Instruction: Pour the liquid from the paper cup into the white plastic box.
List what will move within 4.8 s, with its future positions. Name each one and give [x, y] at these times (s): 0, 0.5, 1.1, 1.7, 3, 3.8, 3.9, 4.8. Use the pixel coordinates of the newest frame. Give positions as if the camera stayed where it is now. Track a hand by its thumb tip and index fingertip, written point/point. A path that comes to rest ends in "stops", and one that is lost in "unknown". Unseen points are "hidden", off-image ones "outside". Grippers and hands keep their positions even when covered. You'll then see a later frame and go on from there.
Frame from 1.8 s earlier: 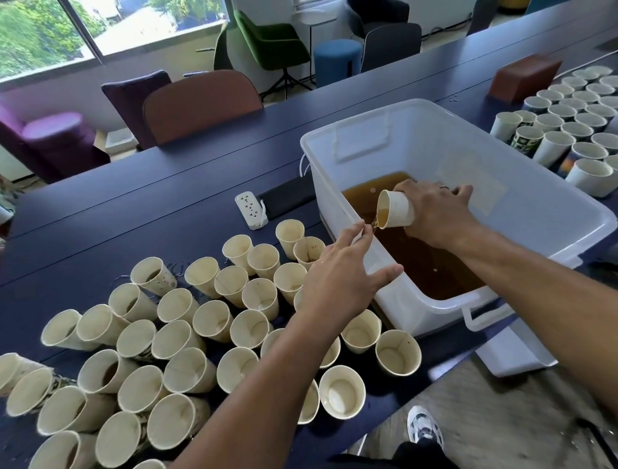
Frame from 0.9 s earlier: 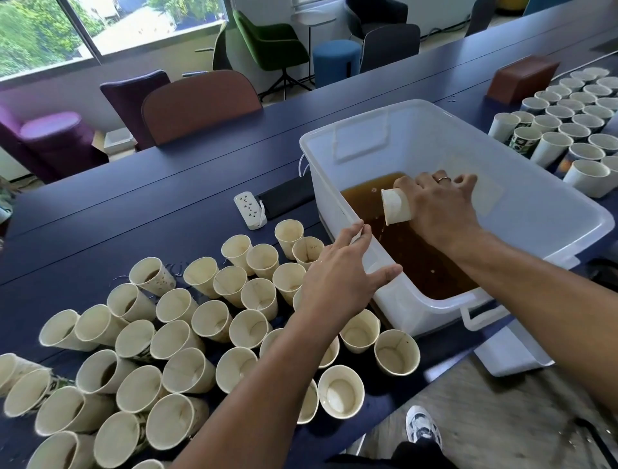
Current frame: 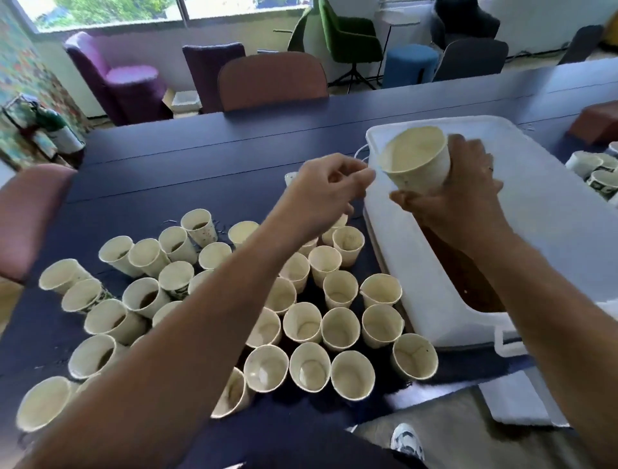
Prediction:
white paper cup: [417, 161] [217, 292] outside [42, 357] hidden [72, 341] stops
white paper cup with small print: [97, 358] [97, 358] [97, 358] [95, 356] [121, 285] [399, 174] [431, 171] [482, 212]
left hand: [368, 170]/[367, 173] [196, 294]/[196, 303] outside [21, 364]/[27, 378] [78, 281]/[83, 298] [340, 161]/[341, 190] [369, 182]/[367, 204] [453, 283]/[428, 225]
right hand: [392, 194]/[434, 143] [215, 331]/[224, 270] [101, 353]/[106, 349] [103, 354]/[103, 361] [123, 287]/[119, 278] [362, 203]/[404, 155] [395, 199]/[436, 154] [464, 236]/[495, 204]

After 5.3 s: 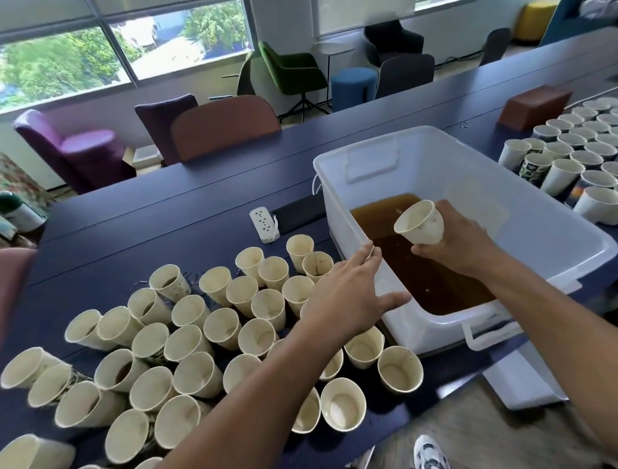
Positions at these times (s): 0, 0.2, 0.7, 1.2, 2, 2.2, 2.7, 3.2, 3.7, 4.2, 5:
white paper cup with small print: [420, 223] [420, 225] [420, 229] [422, 231] [426, 232] [425, 231] [425, 231] [425, 232] [425, 233] [420, 210] [108, 337]
left hand: [409, 293]/[379, 241] [410, 293]/[380, 243] [410, 294]/[380, 242] [410, 293]/[381, 243] [410, 293]/[380, 243] [409, 293]/[380, 243] [410, 294]/[380, 244] [410, 294]/[379, 243] [410, 294]/[380, 243] [392, 281]/[370, 237] [133, 354]/[93, 345]
right hand: [411, 249]/[428, 211] [413, 250]/[427, 213] [422, 249]/[427, 215] [432, 245]/[426, 216] [442, 243]/[430, 215] [443, 245]/[429, 216] [443, 245]/[427, 217] [447, 242]/[429, 217] [458, 243]/[429, 216] [405, 237]/[427, 206] [103, 306]/[103, 312]

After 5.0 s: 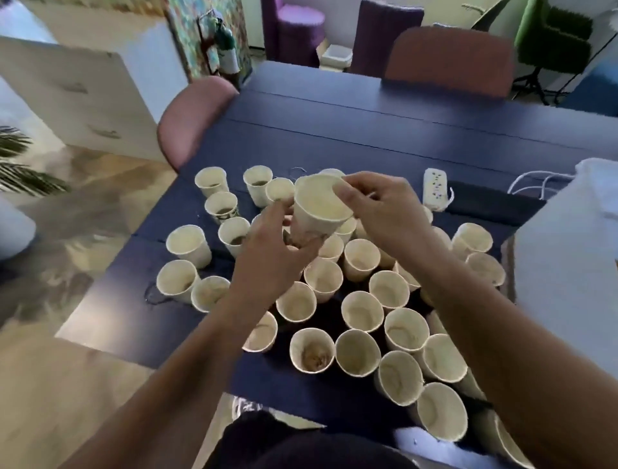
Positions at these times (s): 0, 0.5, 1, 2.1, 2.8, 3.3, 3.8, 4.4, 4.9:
white paper cup with small print: [320, 207] [247, 200] [268, 211] [243, 249] stops
white paper cup: [235, 235] [235, 235] [238, 236] [184, 201] [416, 195] outside outside outside outside
left hand: [326, 235]/[299, 203] [212, 228]/[204, 234] [214, 229]/[215, 237] [148, 192]/[155, 200] [387, 176]/[386, 196] [605, 266]/[608, 268] outside outside outside
right hand: [340, 180]/[331, 184] [258, 176]/[254, 181] [281, 189]/[279, 194] [233, 228]/[242, 222] [380, 224]/[421, 166] outside outside outside outside

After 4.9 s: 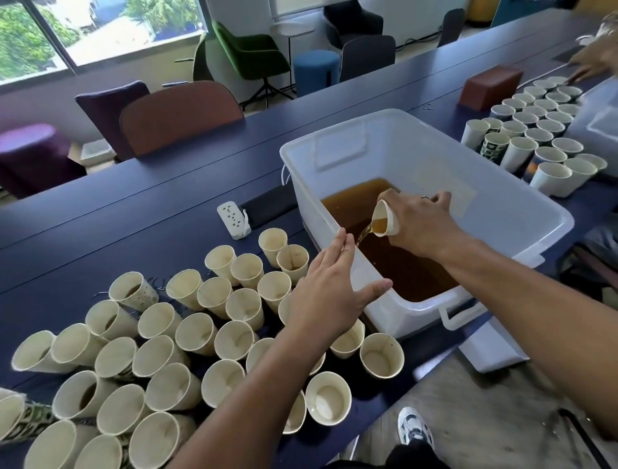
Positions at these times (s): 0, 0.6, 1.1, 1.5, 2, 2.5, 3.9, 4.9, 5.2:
white paper cup: [384, 219] [388, 216] [387, 221] [392, 223] [391, 217] [310, 219] [140, 271] [158, 280] [158, 280]
white paper cup: [81, 396] [81, 396] [81, 396] [81, 396] [81, 396] [81, 396] [84, 396] [51, 385] [27, 360]
left hand: [392, 278]/[350, 228] [391, 278]/[350, 227] [391, 279]/[350, 227] [391, 279]/[351, 227] [392, 278]/[351, 227] [329, 266]/[292, 220] [56, 401]/[51, 406] [9, 394]/[11, 400] outside
right hand: [391, 232]/[385, 201] [407, 227]/[389, 198] [414, 225]/[393, 204] [416, 222]/[396, 207] [388, 241]/[393, 207] [279, 245]/[302, 188] [146, 249]/[154, 261] [128, 262]/[133, 248] [88, 352]/[45, 318]

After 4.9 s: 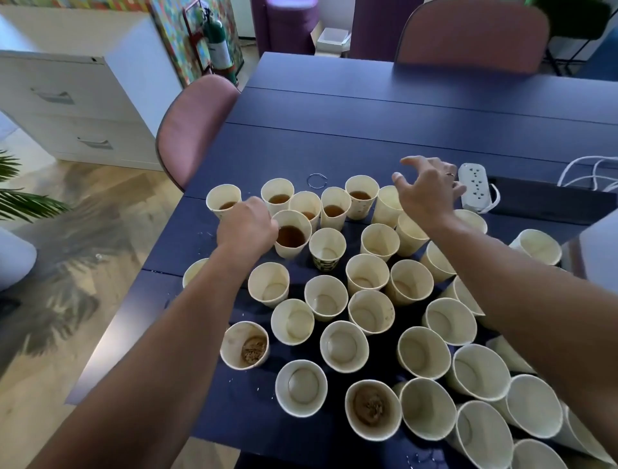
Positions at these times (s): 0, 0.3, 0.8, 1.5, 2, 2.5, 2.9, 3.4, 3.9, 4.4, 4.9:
white paper cup: [291, 233] [321, 211] [520, 221] outside outside outside outside outside outside outside outside
left hand: [267, 218]/[262, 223] [298, 191]/[294, 205] [508, 184]/[493, 226] outside outside outside outside outside outside outside outside
right hand: [398, 172]/[405, 160] [351, 237]/[342, 183] [463, 268]/[481, 221] outside outside outside outside outside outside outside outside

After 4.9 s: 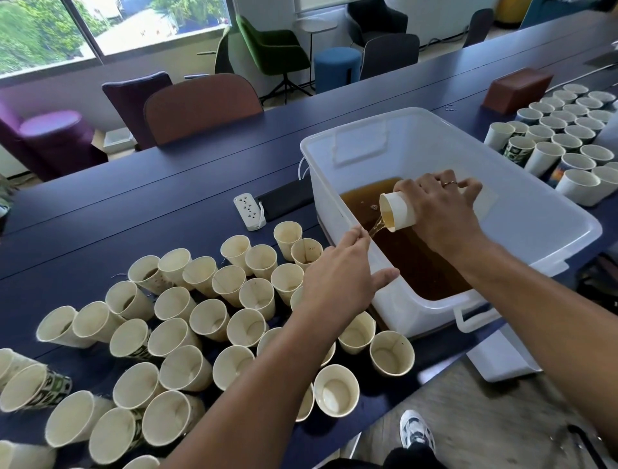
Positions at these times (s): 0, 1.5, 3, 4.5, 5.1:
white paper cup: [397, 211] [391, 204] [42, 367] [56, 372] hidden
green patterned paper cup: [35, 388] [35, 388] [35, 388] outside [155, 254]
left hand: [397, 269]/[366, 226] [390, 256]/[367, 228] [27, 371]/[24, 373] outside [114, 249]/[123, 263]
right hand: [419, 224]/[406, 190] [399, 226]/[402, 186] [49, 334]/[63, 316] [50, 357]/[44, 337] [151, 298]/[156, 240]

